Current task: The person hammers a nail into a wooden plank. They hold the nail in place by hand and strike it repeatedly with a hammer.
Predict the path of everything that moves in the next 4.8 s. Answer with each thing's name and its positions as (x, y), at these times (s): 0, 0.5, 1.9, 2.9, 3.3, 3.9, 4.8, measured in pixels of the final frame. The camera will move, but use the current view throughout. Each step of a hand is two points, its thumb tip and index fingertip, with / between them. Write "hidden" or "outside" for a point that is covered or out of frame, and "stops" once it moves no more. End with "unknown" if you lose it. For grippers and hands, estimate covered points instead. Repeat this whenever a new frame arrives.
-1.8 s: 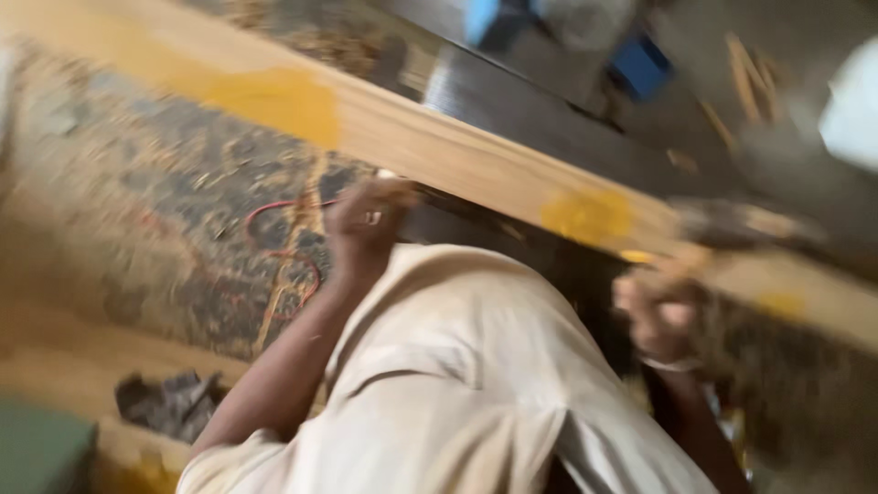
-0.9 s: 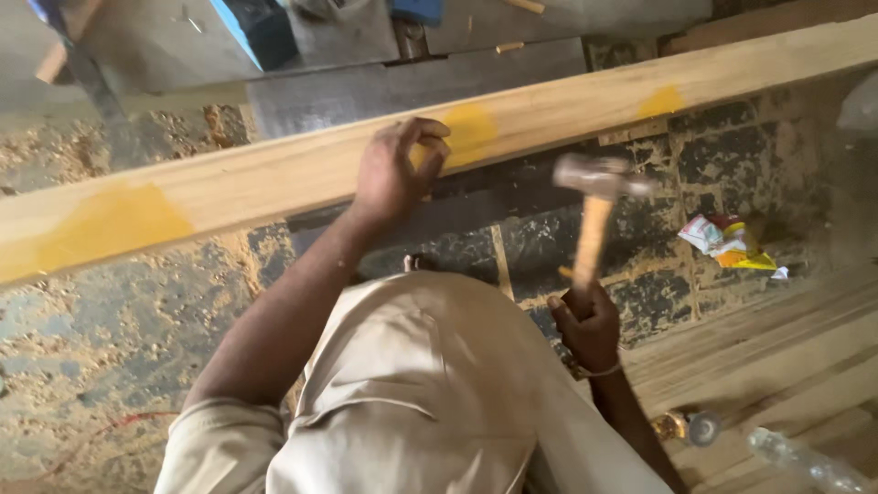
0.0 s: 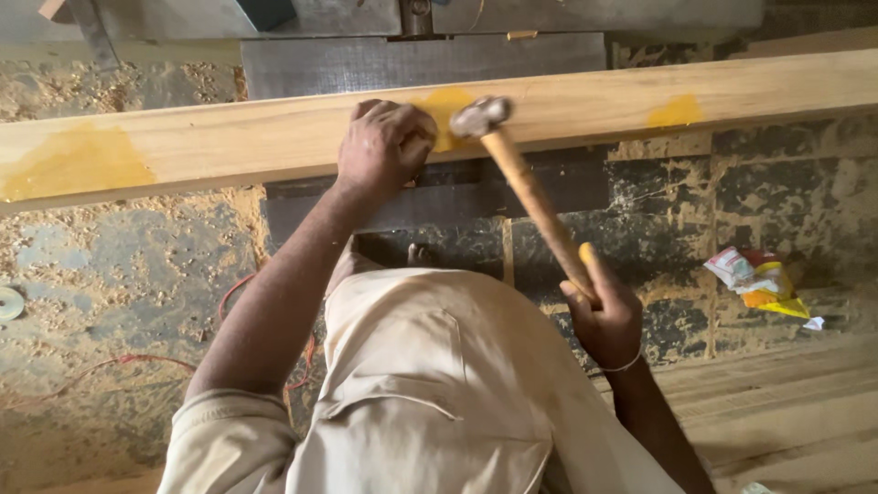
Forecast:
ball-peen hammer with wooden handle: (519, 178) (506, 180) (506, 168) (496, 177) (509, 162) (600, 163) (548, 179)
left hand: (427, 140)/(426, 133) (429, 140)/(415, 120) (441, 156)/(403, 85) (439, 156)/(396, 82) (435, 157)/(397, 83) outside outside
right hand: (565, 286)/(589, 250) (561, 284)/(569, 249) (559, 276)/(564, 245) (554, 270)/(560, 243) (558, 262)/(564, 234) (542, 283)/(587, 269) (460, 281)/(518, 277)

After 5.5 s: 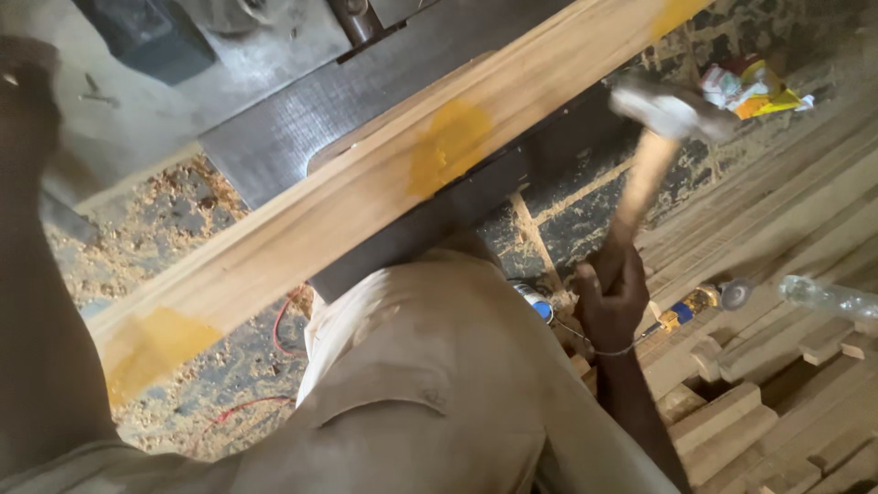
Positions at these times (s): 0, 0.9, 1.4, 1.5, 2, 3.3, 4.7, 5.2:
ball-peen hammer with wooden handle: (648, 167) (579, 167) (579, 156) (571, 163) (586, 163) (582, 146) (592, 150) (548, 150)
left hand: (76, 86)/(81, 91) (497, 150)/(492, 139) (502, 154)/(495, 150) (498, 156)/(492, 151) (497, 150)/(480, 134) (450, 157)/(446, 149) (451, 168)/(453, 159) (448, 171)/(449, 162)
right hand: (584, 263)/(619, 237) (624, 230)/(631, 188) (614, 245)/(620, 190) (617, 241)/(626, 190) (641, 241)/(652, 192) (614, 230)/(626, 199) (613, 230)/(623, 208) (586, 234)/(592, 204)

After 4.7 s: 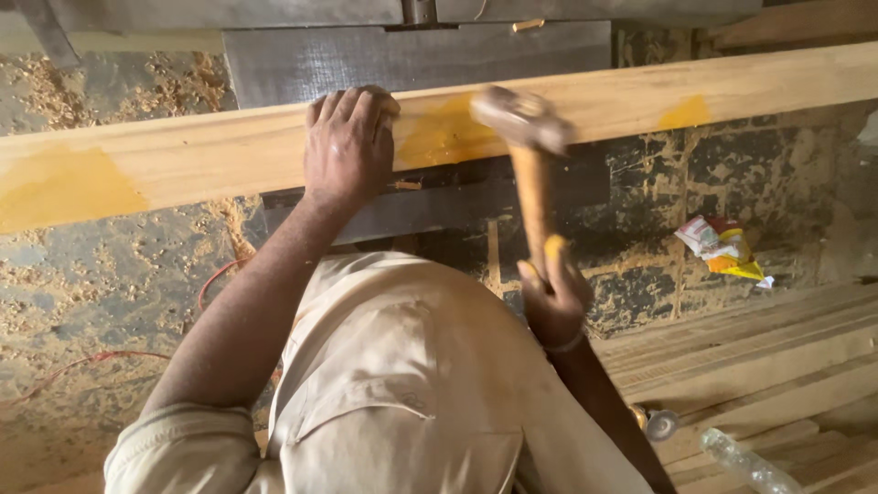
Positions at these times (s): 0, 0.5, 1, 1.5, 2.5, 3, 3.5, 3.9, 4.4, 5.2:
ball-peen hammer with wooden handle: (530, 172) (492, 164) (509, 179) (522, 191) (523, 216) (544, 254) (652, 192) (652, 192) (669, 197) (646, 180)
left hand: (382, 118)/(387, 109) (378, 121)/(383, 113) (375, 119)/(379, 115) (379, 117)/(384, 116) outside (119, 0)/outside unknown
right hand: (526, 263)/(539, 237) (501, 264)/(515, 233) (504, 267)/(517, 246) (526, 270)/(537, 260) (470, 301)/(491, 299) (485, 324)/(528, 315) (621, 270)/(658, 246) (644, 264)/(667, 235) (651, 267)/(676, 242) (643, 260)/(666, 227)

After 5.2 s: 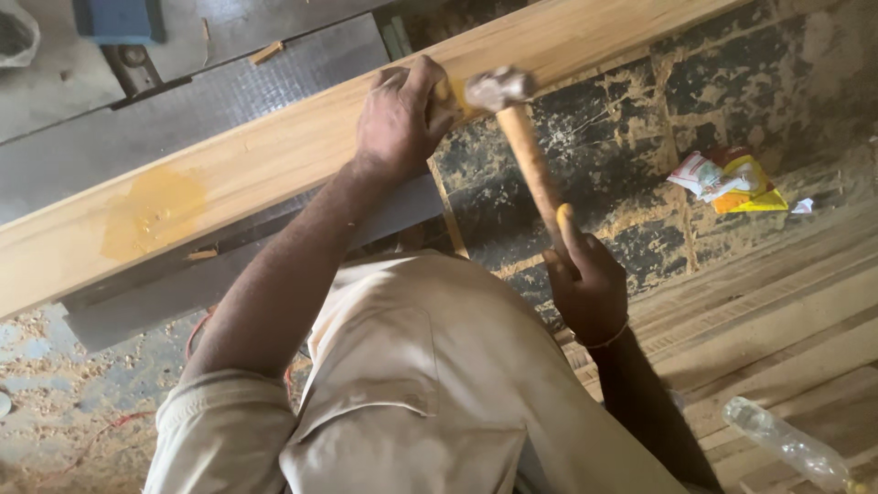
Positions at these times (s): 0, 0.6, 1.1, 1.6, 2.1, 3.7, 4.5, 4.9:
ball-peen hammer with wooden handle: (525, 148) (521, 151) (526, 131) (582, 139) (558, 152) (646, 99) (359, 319) (310, 358)
left hand: (442, 106)/(435, 86) (451, 130)/(411, 39) (449, 128)/(401, 51) (449, 125)/(401, 56) (448, 126)/(403, 67) (27, 264)/(20, 259) unknown
right hand: (548, 255)/(563, 207) (556, 243)/(573, 200) (556, 236)/(569, 202) (557, 240)/(580, 217) (558, 233)/(579, 207) (558, 233)/(582, 242) (302, 401)/(363, 394) (253, 407)/(291, 408)

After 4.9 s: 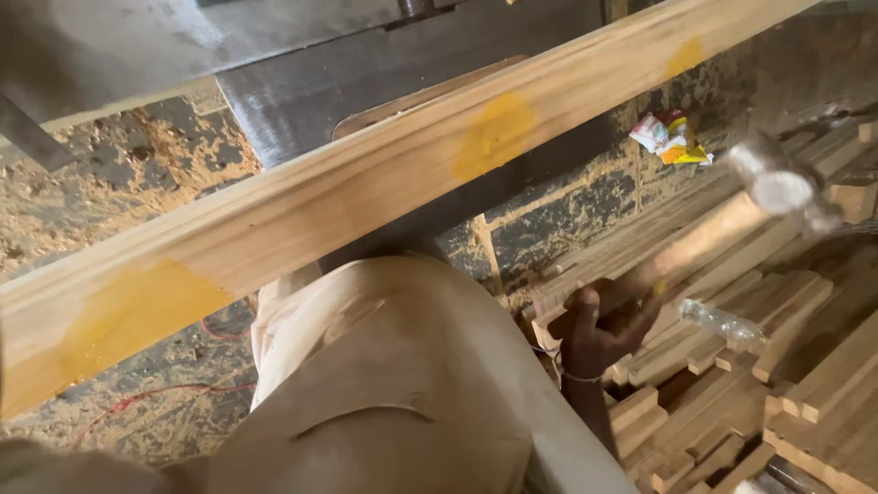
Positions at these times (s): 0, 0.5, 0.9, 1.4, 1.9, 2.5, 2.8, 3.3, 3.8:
ball-peen hammer with wooden handle: (720, 226) (572, 187) (548, 196) (399, 254) (370, 283) (359, 258) (362, 257) (346, 266) (316, 310)
right hand: (589, 292)/(655, 277) (559, 258)/(598, 221) (543, 265)/(566, 219) (425, 318)/(434, 273) (392, 347)/(408, 311) (374, 330)/(389, 277) (371, 332)/(385, 274) (373, 346)/(388, 298) (366, 366)/(356, 353)

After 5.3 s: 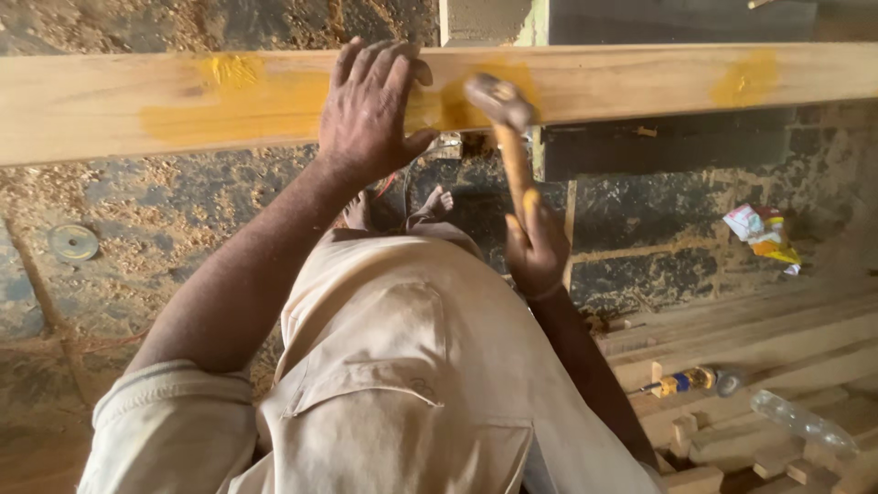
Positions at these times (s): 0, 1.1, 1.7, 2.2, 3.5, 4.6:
ball-peen hammer with wooden handle: (512, 151) (500, 151) (514, 170) (513, 162) (599, 161) (616, 115)
left hand: (430, 132)/(414, 67) (431, 137)/(407, 62) (429, 138)/(407, 78) (435, 162)/(421, 86) (344, 69)/(326, 34) (489, 63)/(474, 50)
right hand: (513, 225)/(532, 204) (512, 225)/(521, 208) (532, 231)/(542, 214) (520, 230)/(534, 201) (588, 233)/(625, 205) outside

